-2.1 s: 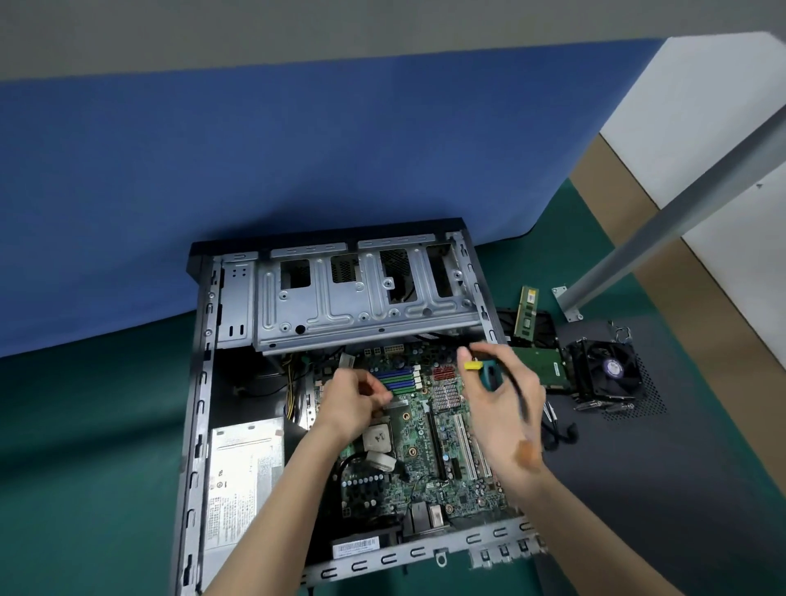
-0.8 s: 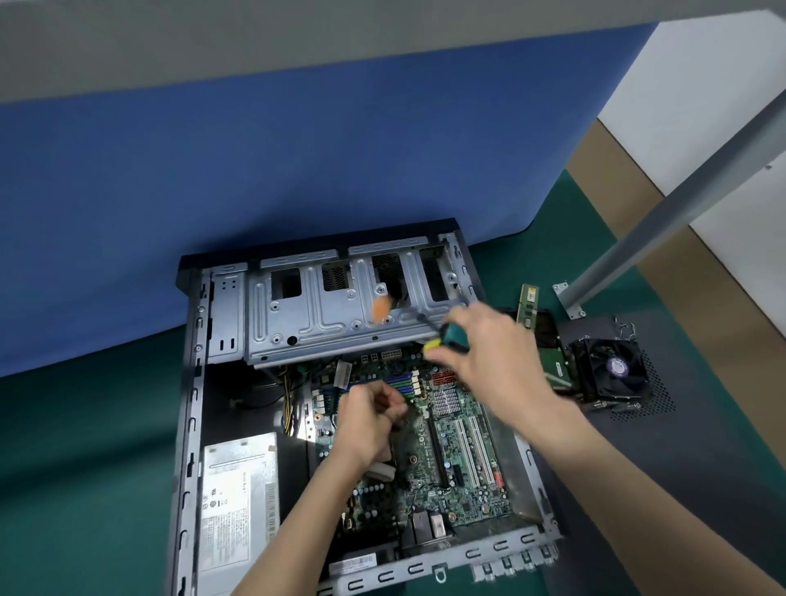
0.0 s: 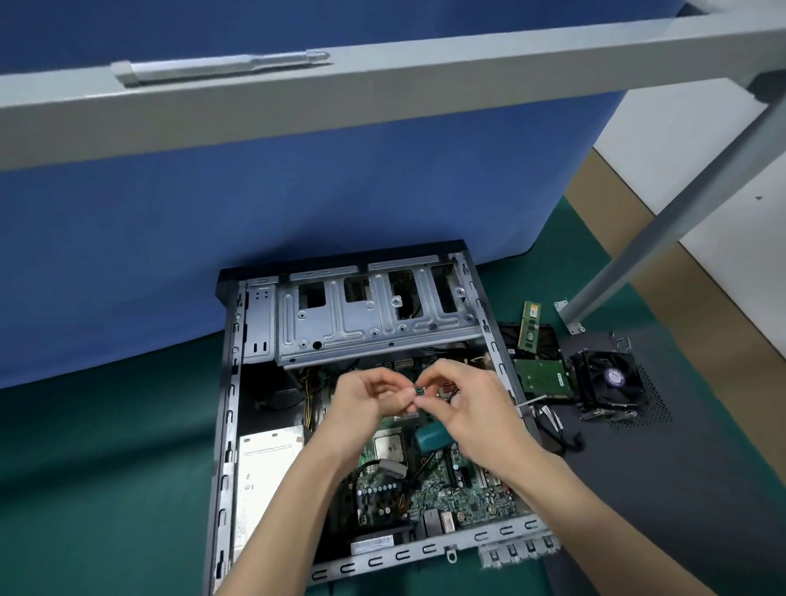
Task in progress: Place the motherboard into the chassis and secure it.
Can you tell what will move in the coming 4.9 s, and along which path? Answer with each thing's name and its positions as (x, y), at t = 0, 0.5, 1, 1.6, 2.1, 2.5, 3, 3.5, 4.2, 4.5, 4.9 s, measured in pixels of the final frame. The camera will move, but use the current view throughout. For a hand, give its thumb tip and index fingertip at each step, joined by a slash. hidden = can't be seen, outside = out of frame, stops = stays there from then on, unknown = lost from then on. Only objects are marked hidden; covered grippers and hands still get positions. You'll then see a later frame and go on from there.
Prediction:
teal-handled screwdriver: (436, 435) (431, 435) (424, 380) (383, 386) (377, 390) (372, 397) (446, 440) (447, 460) (440, 463) stops
small silver screw: (415, 393) (412, 391) (412, 377) (412, 360) (413, 370) (410, 385) (415, 380) hidden hidden hidden hidden
left hand: (415, 396)/(415, 392) (418, 399)/(424, 401) (431, 387)/(427, 365) (414, 361)/(422, 380) (413, 372)/(419, 386) (411, 384)/(413, 398) (445, 450)/(441, 419) (427, 472)/(451, 429) (417, 464)/(432, 442) (411, 464)/(432, 436) (412, 461)/(434, 436)
right hand: (413, 401)/(414, 388) (415, 397)/(414, 399) (433, 350)/(437, 353) (409, 368)/(421, 361) (410, 379)/(416, 370) (410, 394)/(410, 385) (414, 388)/(417, 383) (443, 403)/(439, 403) stops

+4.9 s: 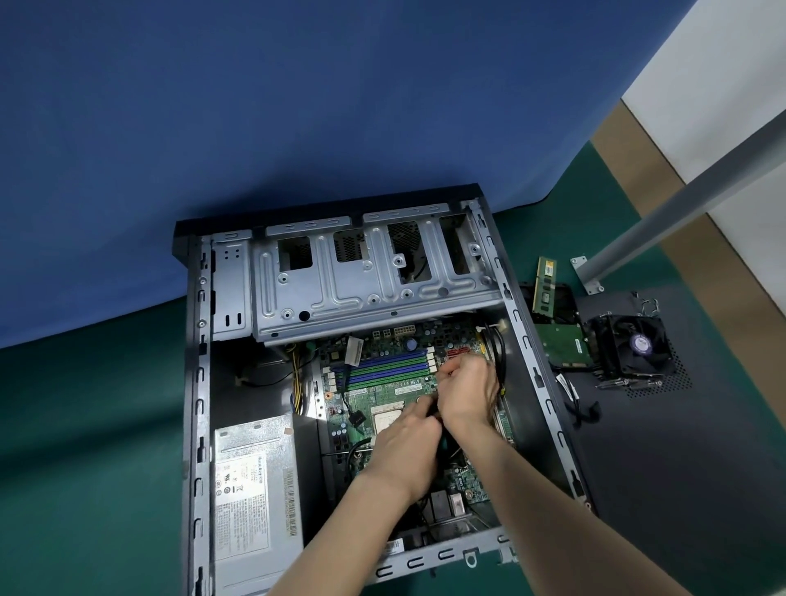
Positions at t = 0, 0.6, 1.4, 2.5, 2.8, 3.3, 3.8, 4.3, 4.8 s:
teal-handled screwdriver: (443, 442) (439, 441) (440, 438) (477, 379) (489, 380) (487, 378) (481, 379) (471, 346) (460, 339)
left hand: (417, 441)/(441, 412) (420, 443)/(442, 414) (421, 444)/(435, 417) (400, 398)/(415, 347) (410, 405)/(425, 366) (401, 414)/(420, 363) (406, 414)/(422, 363) (449, 359)/(464, 351) (466, 367)/(463, 353)
right hand: (452, 377)/(442, 373) (449, 370)/(448, 363) (449, 364)/(453, 360) (474, 367)/(471, 373) (476, 373)/(487, 377) (474, 375)/(485, 376) (467, 375)/(478, 376) (441, 335)/(478, 334) (437, 327)/(477, 344)

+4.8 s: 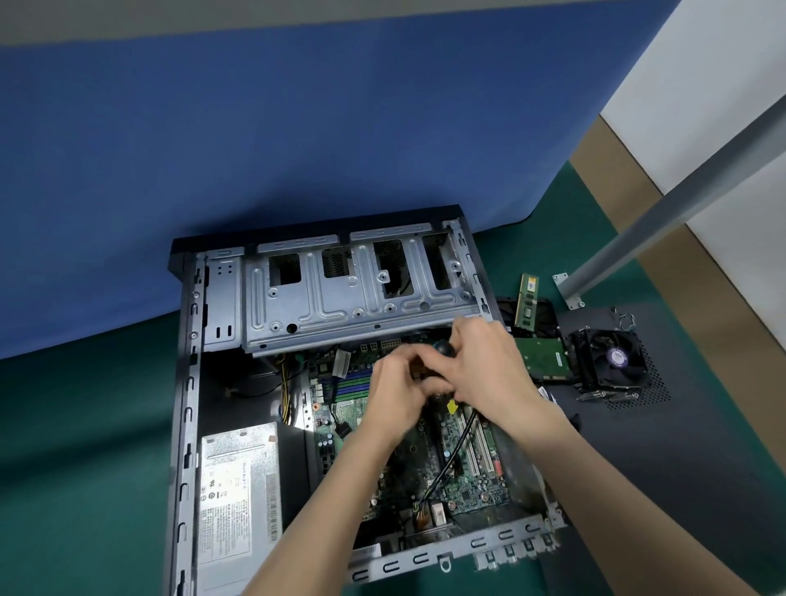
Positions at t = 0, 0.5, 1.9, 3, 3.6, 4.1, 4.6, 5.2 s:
teal-handled screwdriver: (440, 351) (440, 340) hidden (497, 333) (613, 452) (539, 466) (553, 454) (527, 345)
left hand: (446, 378)/(443, 365) (431, 367)/(441, 361) (440, 373)/(435, 364) (363, 413)/(394, 376) (434, 449)/(431, 451) (428, 450)/(425, 453) (427, 444)/(429, 445) (482, 372)/(487, 363)
right hand: (417, 340)/(455, 356) (411, 335)/(451, 333) (405, 330)/(453, 342) (478, 316)/(496, 337) (579, 428)/(595, 439) (563, 498)/(543, 448) (566, 471)/(554, 441) (481, 364)/(493, 342)

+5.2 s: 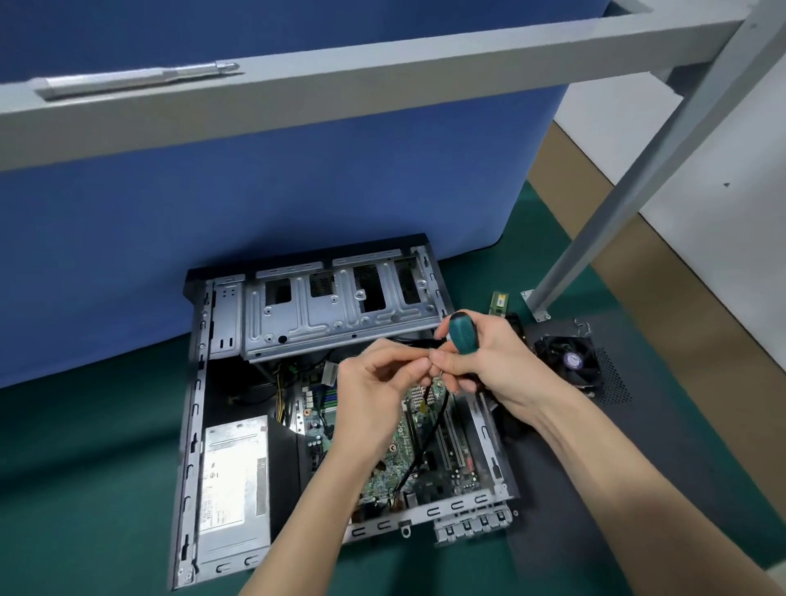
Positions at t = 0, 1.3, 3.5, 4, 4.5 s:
teal-handled screwdriver: (464, 340) (426, 389) (465, 325) (466, 324) (490, 335)
small silver screw: (430, 355) (401, 361) hidden hidden hidden
left hand: (427, 362)/(431, 355) (400, 363)/(398, 366) unknown
right hand: (428, 357)/(438, 339) (397, 365)/(398, 373) (458, 329)/(468, 319) (458, 325)/(470, 318) (481, 290)/(475, 298)

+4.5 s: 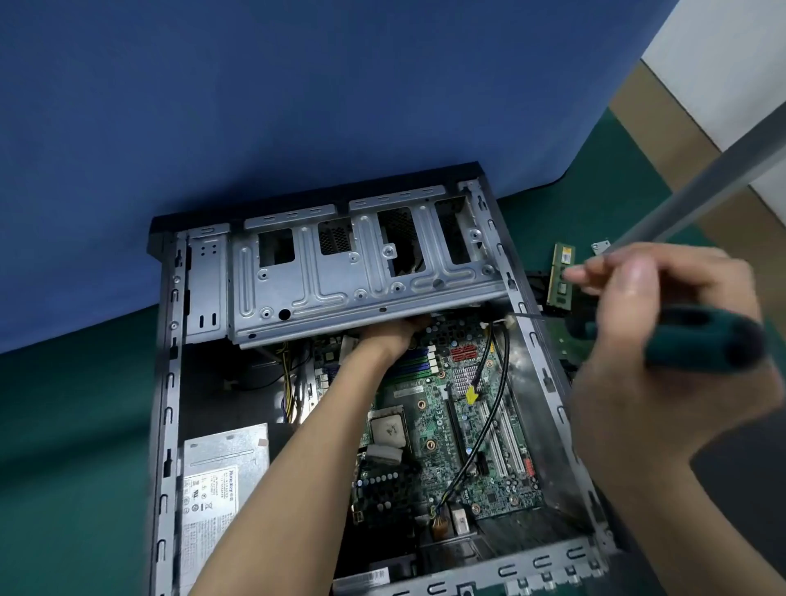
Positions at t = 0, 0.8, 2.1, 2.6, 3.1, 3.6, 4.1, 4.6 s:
teal-handled screwdriver: (657, 335) (451, 346) (467, 339) (470, 332) (459, 321) (465, 328) (450, 325) (466, 331)
left hand: (430, 309)/(416, 302) (420, 320)/(417, 309) (415, 338)/(422, 320) (416, 347)/(419, 335) (417, 354)/(424, 343) (412, 348)/(425, 332) (417, 349)/(420, 347) (421, 343)/(424, 336)
right hand: (649, 251)/(618, 263) (438, 334)/(452, 327) (451, 317)/(454, 339) (453, 309)/(454, 343) (438, 309)/(458, 331) (440, 304)/(473, 349) (424, 319)/(458, 323) (444, 309)/(476, 355)

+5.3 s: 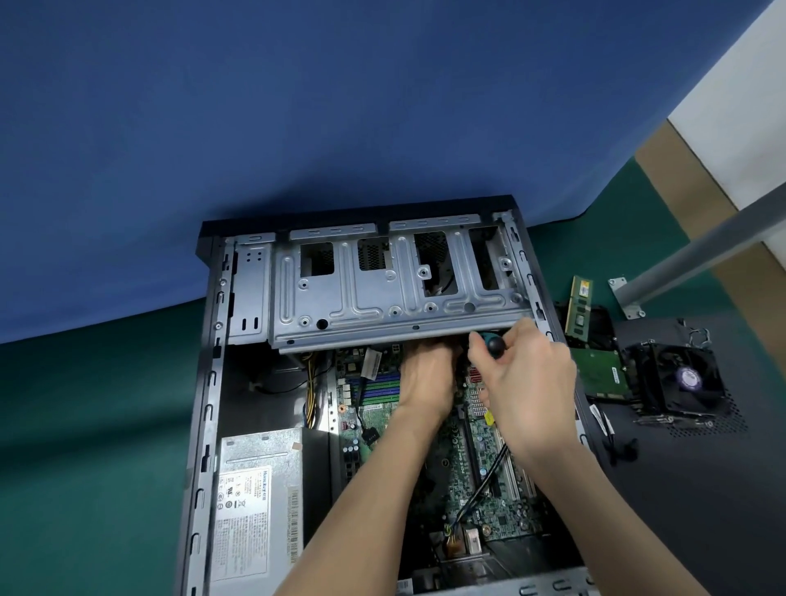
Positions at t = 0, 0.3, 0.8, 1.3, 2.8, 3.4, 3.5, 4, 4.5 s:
teal-handled screwdriver: (490, 344) (497, 352) (525, 359) (741, 419) (537, 457) (404, 428) stops
left hand: (436, 365)/(444, 354) (437, 365)/(441, 345) (426, 374)/(422, 348) (479, 456)/(476, 444) (486, 422)/(491, 404) (341, 411)/(343, 407) (338, 421)/(339, 416) (335, 404)/(333, 393) (337, 402)/(336, 384)
right hand: (473, 326)/(498, 348) (475, 331)/(501, 350) (505, 334)/(521, 377) outside/(774, 391) (475, 416)/(483, 427) (376, 447)/(395, 443) (375, 445)/(387, 438) (387, 443)/(387, 425) (386, 439)/(386, 419)

